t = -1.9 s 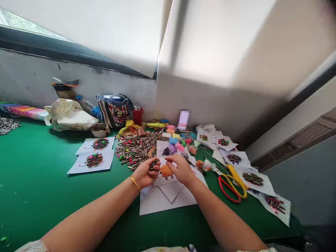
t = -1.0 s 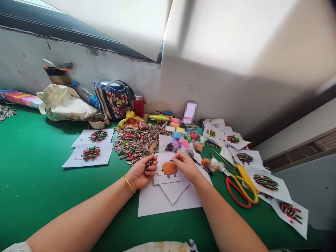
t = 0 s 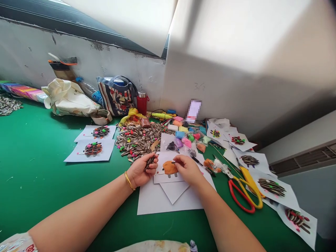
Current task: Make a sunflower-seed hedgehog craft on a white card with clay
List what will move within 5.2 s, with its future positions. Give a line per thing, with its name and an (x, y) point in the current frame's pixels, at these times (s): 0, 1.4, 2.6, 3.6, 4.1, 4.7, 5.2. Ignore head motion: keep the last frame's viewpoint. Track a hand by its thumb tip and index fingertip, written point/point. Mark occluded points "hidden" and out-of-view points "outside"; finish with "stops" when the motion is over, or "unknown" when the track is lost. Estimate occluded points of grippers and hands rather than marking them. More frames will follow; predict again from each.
handful of sunflower seeds: (150, 162) (150, 163) (155, 167) (151, 165) stops
striped sunflower seed: (173, 162) (164, 169) (164, 170) hidden hidden hidden hidden
left hand: (155, 154)/(156, 157) (156, 154)/(156, 157) (161, 159)/(162, 162) (157, 156)/(160, 157) stops
right hand: (177, 164)/(172, 163) (168, 167)/(166, 172) (169, 163)/(167, 163) (170, 164)/(166, 166) (169, 165)/(164, 167) (167, 168)/(164, 169) (166, 168)/(164, 168)

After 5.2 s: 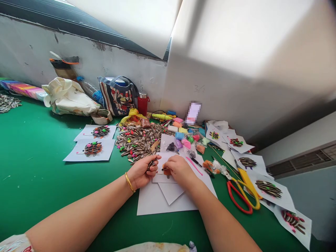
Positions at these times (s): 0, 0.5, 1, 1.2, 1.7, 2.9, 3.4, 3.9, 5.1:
handful of sunflower seeds: (151, 165) (151, 165) (153, 165) (153, 167) (156, 170) (148, 163) hidden hidden hidden
right hand: (166, 169)/(164, 169) (166, 169)/(163, 169) (169, 164)/(165, 163) (167, 163)/(163, 161) (167, 163)/(165, 166) (170, 161)/(167, 163) (169, 162)/(166, 163) stops

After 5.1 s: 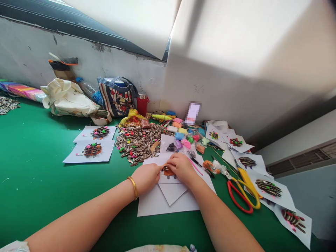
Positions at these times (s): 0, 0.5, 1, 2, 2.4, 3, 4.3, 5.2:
left hand: (159, 172)/(163, 170) (158, 172)/(164, 169) (159, 173)/(164, 170) (161, 161)/(164, 162) (163, 167)/(168, 164) (165, 162)/(161, 163) (159, 159)/(160, 160) (158, 168)/(164, 165)

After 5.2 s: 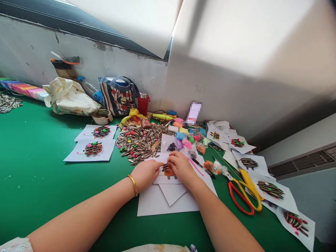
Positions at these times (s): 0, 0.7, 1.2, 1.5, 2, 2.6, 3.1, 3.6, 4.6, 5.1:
handful of sunflower seeds: hidden hidden hidden hidden hidden (154, 170) (154, 171) (157, 171) (147, 162) hidden
left hand: (158, 167)/(164, 165) (158, 169)/(164, 167) (159, 169)/(163, 169) (159, 169)/(163, 169) (158, 169)/(164, 168) (162, 157)/(162, 166) (163, 165)/(166, 159) (166, 163)/(163, 166) (154, 150)/(154, 154) (159, 162)/(165, 160)
right hand: (171, 162)/(167, 164) (169, 162)/(166, 164) (169, 162)/(166, 165) (170, 163)/(166, 165) (170, 163)/(166, 165) (179, 159)/(172, 155) (165, 168)/(162, 166) (170, 163)/(169, 166) (173, 162)/(169, 163) (173, 162)/(168, 162)

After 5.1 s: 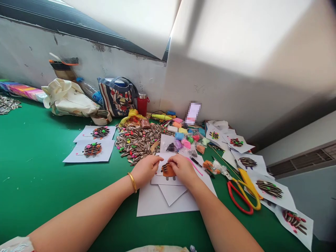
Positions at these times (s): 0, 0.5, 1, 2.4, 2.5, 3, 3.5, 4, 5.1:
handful of sunflower seeds: hidden hidden hidden hidden hidden (151, 163) (157, 172) (156, 174) (153, 166)
left hand: (158, 162)/(164, 160) (160, 165)/(165, 163) (160, 166)/(164, 166) (160, 166)/(164, 165) (160, 166)/(164, 165) (156, 149)/(162, 154) (163, 158)/(164, 169) (166, 168)/(170, 168) (158, 161)/(162, 156)
right hand: (172, 163)/(167, 163) (171, 163)/(167, 164) (170, 163)/(166, 164) (169, 163)/(166, 164) (170, 163)/(166, 165) (171, 160)/(166, 158) (163, 168)/(158, 167) (166, 167)/(162, 168) (172, 164)/(170, 166)

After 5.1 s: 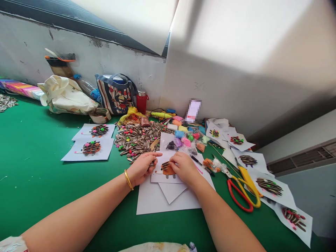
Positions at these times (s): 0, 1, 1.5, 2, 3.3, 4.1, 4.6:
left hand: (158, 159)/(162, 154) (157, 160)/(162, 156) (158, 160)/(163, 156) (157, 161)/(163, 157) (160, 165)/(166, 163) (161, 154)/(166, 156) (156, 163)/(162, 161)

